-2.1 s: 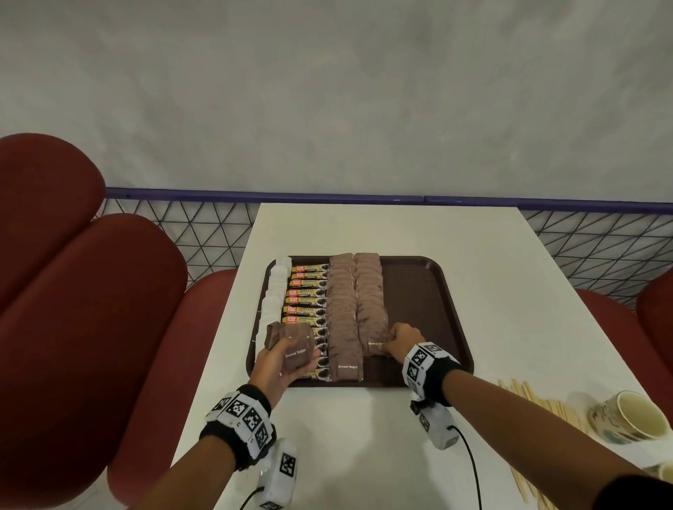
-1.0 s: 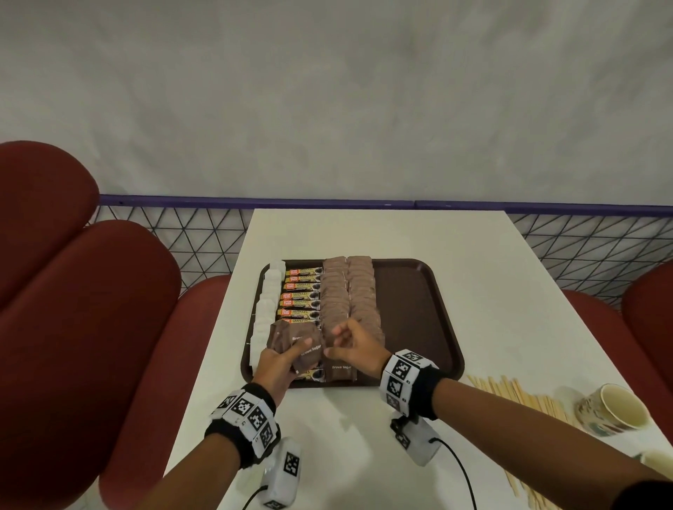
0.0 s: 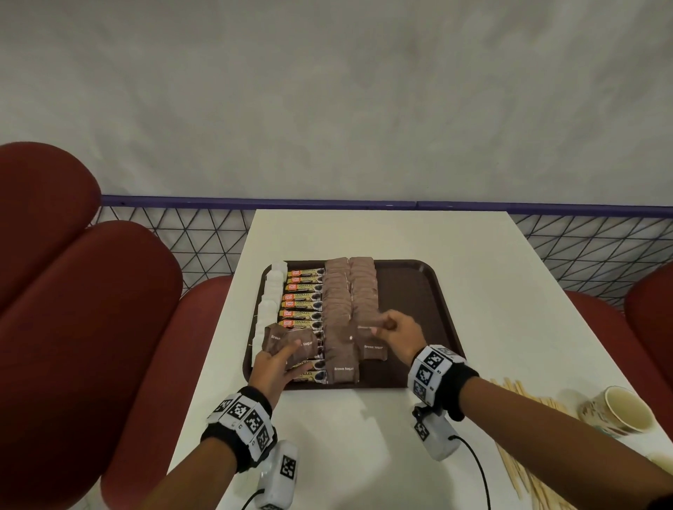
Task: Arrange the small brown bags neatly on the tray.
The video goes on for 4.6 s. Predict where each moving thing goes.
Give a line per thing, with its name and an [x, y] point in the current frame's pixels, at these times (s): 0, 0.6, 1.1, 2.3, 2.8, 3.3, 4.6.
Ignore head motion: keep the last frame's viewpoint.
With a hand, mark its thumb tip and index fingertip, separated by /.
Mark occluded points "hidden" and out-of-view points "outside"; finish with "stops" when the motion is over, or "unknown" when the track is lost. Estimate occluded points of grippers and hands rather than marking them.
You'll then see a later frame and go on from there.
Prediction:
brown sugar packet: [367, 325] [375, 352] [372, 351] [368, 354] hidden hidden hidden
brown sugar packet: hidden hidden [308, 344] [341, 330] [378, 356] stops
brown sugar packet: hidden hidden hidden hidden hidden [308, 352] [372, 324]
right hand: [371, 329]/[377, 330] [387, 356]/[389, 349] [378, 351]/[385, 344] [347, 328]/[347, 322] [385, 355]/[389, 347] [378, 358]/[386, 341] [377, 330]/[378, 325]

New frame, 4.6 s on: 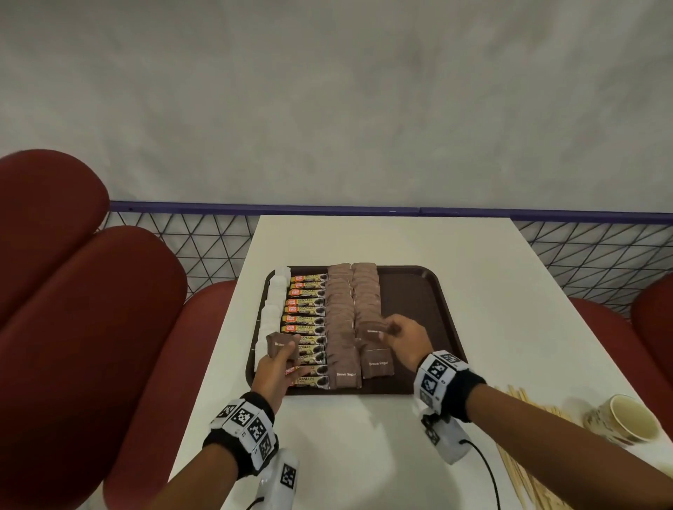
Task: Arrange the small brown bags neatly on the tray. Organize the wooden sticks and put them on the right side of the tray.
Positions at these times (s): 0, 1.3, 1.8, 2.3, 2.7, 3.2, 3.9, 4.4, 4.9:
brown sugar packet: [374, 330] hidden [378, 373] hidden hidden hidden hidden hidden hidden
brown sugar packet: hidden [325, 357] [369, 348] [376, 370] stops
bundle of wooden sticks: [534, 442] [534, 442] [534, 442] [534, 442] [534, 442] [557, 450] [552, 445] [541, 438] [551, 447]
left hand: [294, 342]/[302, 337] [319, 353]/[320, 348] [317, 346]/[326, 344] [310, 350]/[320, 349] [335, 379]/[344, 373] [439, 420]/[451, 413] [463, 428]/[487, 407] [464, 421]/[485, 396] [461, 415]/[480, 391]
right hand: [379, 336]/[381, 331] [334, 354]/[335, 335] [370, 349]/[375, 349] [381, 372]/[381, 356] [395, 368]/[402, 343] [516, 443]/[572, 436] [516, 444]/[573, 438] [501, 443]/[537, 421] [530, 443]/[529, 422]

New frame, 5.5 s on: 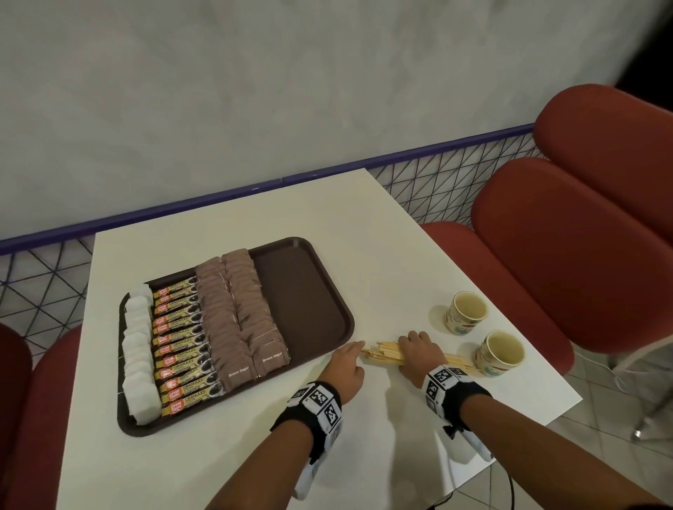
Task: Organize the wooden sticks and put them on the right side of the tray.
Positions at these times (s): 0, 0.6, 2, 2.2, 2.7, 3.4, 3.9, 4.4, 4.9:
bundle of wooden sticks: [415, 356] [390, 346] [256, 298] [261, 304] [260, 329] [212, 262] [210, 277] [222, 289] [224, 302]
left hand: [354, 363]/[361, 336] [323, 359]/[339, 341] [240, 308]/[274, 301] [202, 285]/[224, 280] [221, 260]/[240, 245] [200, 290]/[237, 288] [200, 288]/[227, 273] [161, 260]/[186, 247] [219, 269]/[223, 241]
right hand: [402, 357]/[400, 341] [387, 354]/[388, 340] [237, 301]/[240, 287] [249, 310]/[250, 299] [243, 335]/[239, 329] [175, 263]/[190, 260] [175, 287]/[192, 270] [208, 296]/[205, 281] [218, 311]/[207, 299]

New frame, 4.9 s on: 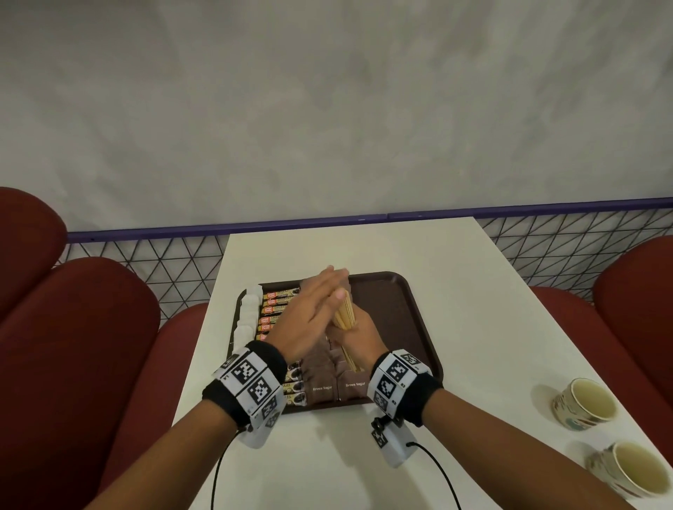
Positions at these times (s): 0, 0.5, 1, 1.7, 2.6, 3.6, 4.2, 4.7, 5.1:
bundle of wooden sticks: [346, 324] [333, 332] [329, 348] [327, 340] [376, 329] [403, 329] [393, 332] stops
left hand: [342, 292]/[348, 268] [348, 301]/[329, 270] [332, 316]/[324, 299] [325, 304]/[303, 283] [389, 327]/[387, 322] [403, 324]/[393, 328] [382, 326]/[379, 328] [377, 323]/[375, 331] unknown
right hand: [325, 328]/[321, 315] [309, 338]/[324, 299] [307, 361]/[326, 323] [328, 392]/[329, 382] [408, 354]/[400, 337] [419, 320]/[410, 317] [399, 326]/[392, 329] [382, 327]/[376, 330] [388, 329]/[373, 322]

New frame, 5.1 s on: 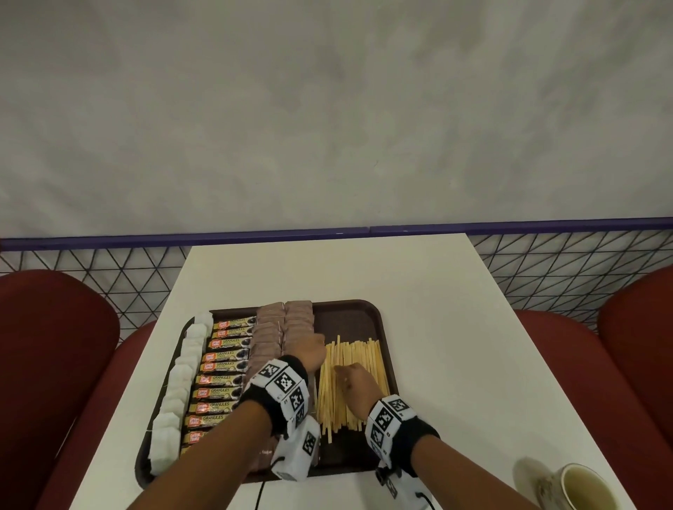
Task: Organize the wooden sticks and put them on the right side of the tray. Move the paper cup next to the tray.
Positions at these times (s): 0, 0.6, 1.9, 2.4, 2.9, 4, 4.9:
bundle of wooden sticks: [351, 385] [355, 385] [354, 385] [354, 386] [359, 389] [321, 306] [321, 306]
dark brown tray: [273, 389] [273, 389] [273, 389] [273, 389] [273, 389] [283, 388] [262, 320]
right hand: [348, 377]/[334, 364] [341, 446]/[324, 431] [372, 445]/[355, 421] [376, 439]/[361, 418] [380, 438]/[367, 419] [385, 377]/[385, 343] [363, 364]/[358, 351]

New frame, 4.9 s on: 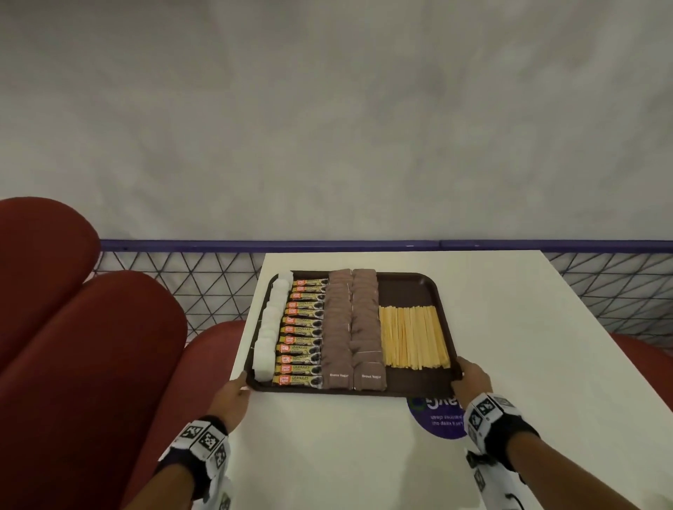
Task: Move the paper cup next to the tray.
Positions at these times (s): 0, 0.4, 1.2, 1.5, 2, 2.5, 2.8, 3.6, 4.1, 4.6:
dark brown tray: [352, 331] [348, 313] stops
patterned paper cup: outside outside outside outside outside [602, 411] [501, 337] [475, 323] [471, 317] [470, 316]
patterned paper cup: hidden hidden outside outside outside outside [571, 344] [461, 285] [454, 286] [455, 286]
left hand: [242, 393]/[247, 372] [244, 367]/[247, 351] [325, 377]/[321, 343] [539, 460]/[530, 405] outside [606, 435]/[578, 385] [509, 358]/[485, 322] [485, 341]/[463, 315] [481, 333]/[457, 311] [480, 331]/[455, 313]
right hand: [463, 383]/[452, 368] [450, 360]/[447, 344] [532, 401]/[535, 364] outside outside outside [570, 357]/[557, 321] [461, 295]/[465, 263] [455, 294]/[457, 270] [454, 295]/[457, 269]

